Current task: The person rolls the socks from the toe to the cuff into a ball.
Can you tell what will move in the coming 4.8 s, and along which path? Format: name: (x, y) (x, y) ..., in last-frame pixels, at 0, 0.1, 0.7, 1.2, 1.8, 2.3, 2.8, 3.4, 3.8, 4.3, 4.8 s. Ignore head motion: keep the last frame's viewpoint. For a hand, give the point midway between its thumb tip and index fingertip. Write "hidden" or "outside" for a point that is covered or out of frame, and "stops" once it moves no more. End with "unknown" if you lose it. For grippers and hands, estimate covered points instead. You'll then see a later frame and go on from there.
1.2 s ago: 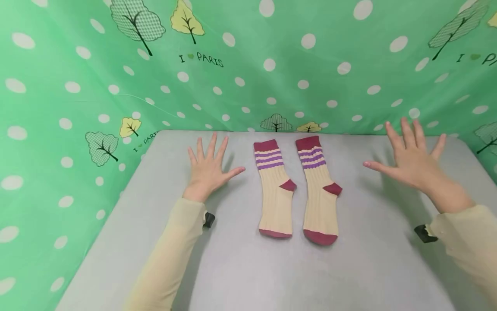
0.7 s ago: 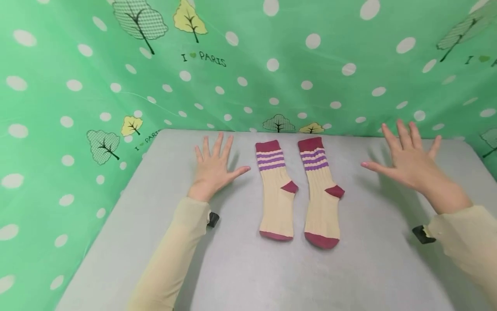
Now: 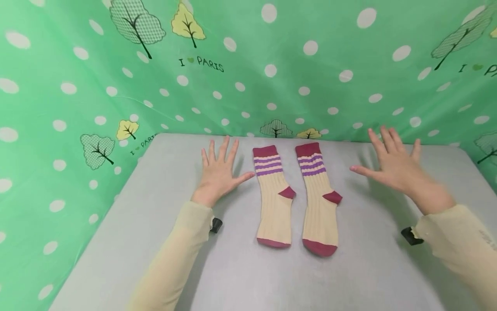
cream sock with purple stripes and maroon cuff: (318, 199) (318, 199) (318, 199) (318, 199) (319, 197) (319, 197) (291, 195) (274, 195) stops
right hand: (361, 147) (360, 147) (343, 146) (325, 147) (315, 147) (311, 146) (292, 138) (267, 146) (270, 153) (278, 167) (279, 233)

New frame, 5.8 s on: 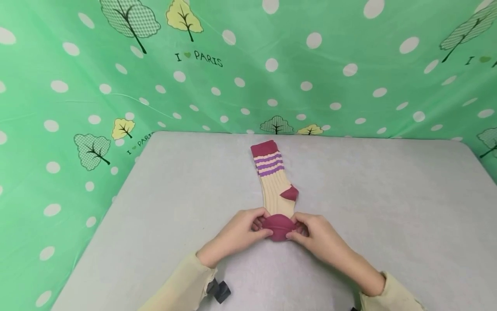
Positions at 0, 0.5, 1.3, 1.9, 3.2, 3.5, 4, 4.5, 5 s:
cream sock with purple stripes and maroon cuff: (276, 194) (276, 191) (275, 189) (275, 185) (273, 186) (273, 185) (273, 183) (272, 181) (269, 183)
cream sock with purple stripes and maroon cuff: (276, 194) (276, 192) (275, 190) (275, 188) (273, 188) (273, 188) (273, 188) (273, 186) (267, 187)
left hand: (270, 231) (267, 226) (264, 224) (261, 208) (262, 204) (263, 199) (263, 205) (263, 201) (259, 201)
right hand: (285, 236) (287, 228) (287, 229) (291, 211) (289, 200) (287, 199) (286, 205) (286, 201) (281, 197)

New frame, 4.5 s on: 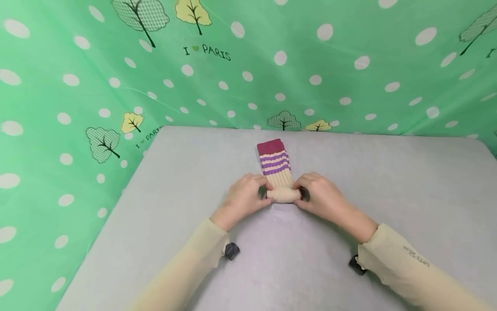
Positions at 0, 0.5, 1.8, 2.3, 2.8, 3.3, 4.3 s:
left hand: (270, 197) (265, 197) (257, 192) (260, 192) (258, 187) (261, 179) (262, 178)
right hand: (292, 197) (288, 194) (282, 194) (280, 195) (282, 189) (289, 181) (283, 181)

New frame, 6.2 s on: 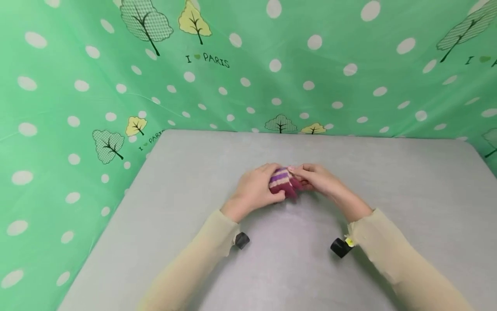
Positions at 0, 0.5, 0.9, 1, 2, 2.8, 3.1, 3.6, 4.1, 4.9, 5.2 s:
cream sock with purple stripes and maroon cuff: (284, 182) (284, 179) (291, 180) (291, 180) (291, 180) (293, 191) (293, 193) (294, 189) (292, 184) (297, 191) (302, 198)
cream sock with purple stripes and maroon cuff: (284, 182) (284, 179) (291, 180) (291, 180) (291, 180) (293, 191) (293, 193) (294, 189) (292, 184) (297, 191) (302, 198)
left hand: (281, 180) (279, 173) (286, 175) (285, 175) (285, 173) (288, 186) (289, 186) (284, 181) (282, 179) (291, 183) (299, 197)
right hand: (290, 174) (295, 179) (300, 179) (300, 177) (301, 178) (304, 180) (299, 182) (304, 177) (298, 178) (306, 173) (308, 174)

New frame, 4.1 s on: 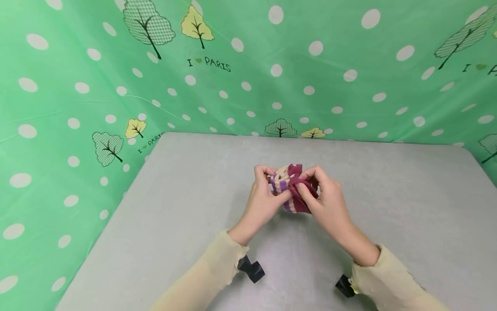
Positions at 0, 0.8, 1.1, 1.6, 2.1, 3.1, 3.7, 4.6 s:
cream sock with purple stripes and maroon cuff: (293, 187) (298, 194) (303, 201) (306, 205) (289, 186) (287, 169) (279, 172) (289, 183)
cream sock with purple stripes and maroon cuff: (293, 187) (298, 194) (303, 201) (306, 205) (289, 186) (287, 169) (279, 172) (289, 183)
left hand: (283, 183) (292, 186) (300, 201) (307, 203) (289, 185) (270, 163) (273, 164) (283, 179)
right hand: (299, 182) (307, 177) (309, 178) (306, 188) (303, 190) (291, 169) unknown

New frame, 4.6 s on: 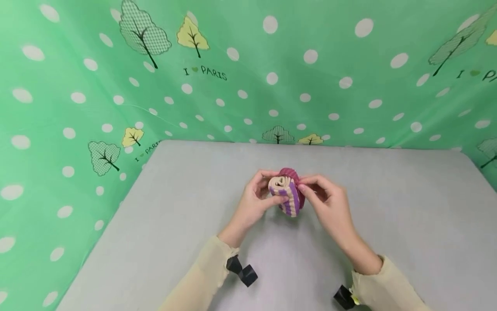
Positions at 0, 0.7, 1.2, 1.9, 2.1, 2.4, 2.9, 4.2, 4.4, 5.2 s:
cream sock with purple stripes and maroon cuff: (287, 191) (279, 186) (290, 189) (285, 186) (283, 187) (283, 184) (281, 180) (286, 189) (285, 189) (276, 186)
cream sock with purple stripes and maroon cuff: (287, 191) (279, 186) (290, 189) (285, 186) (283, 187) (283, 184) (281, 180) (286, 189) (285, 189) (276, 186)
left hand: (280, 186) (274, 179) (282, 183) (283, 179) (280, 179) (278, 177) (281, 177) (273, 183) (274, 182) (271, 179)
right hand: (298, 186) (289, 194) (304, 185) (297, 189) (293, 193) (291, 193) (298, 186) (305, 188) (302, 187) (287, 204)

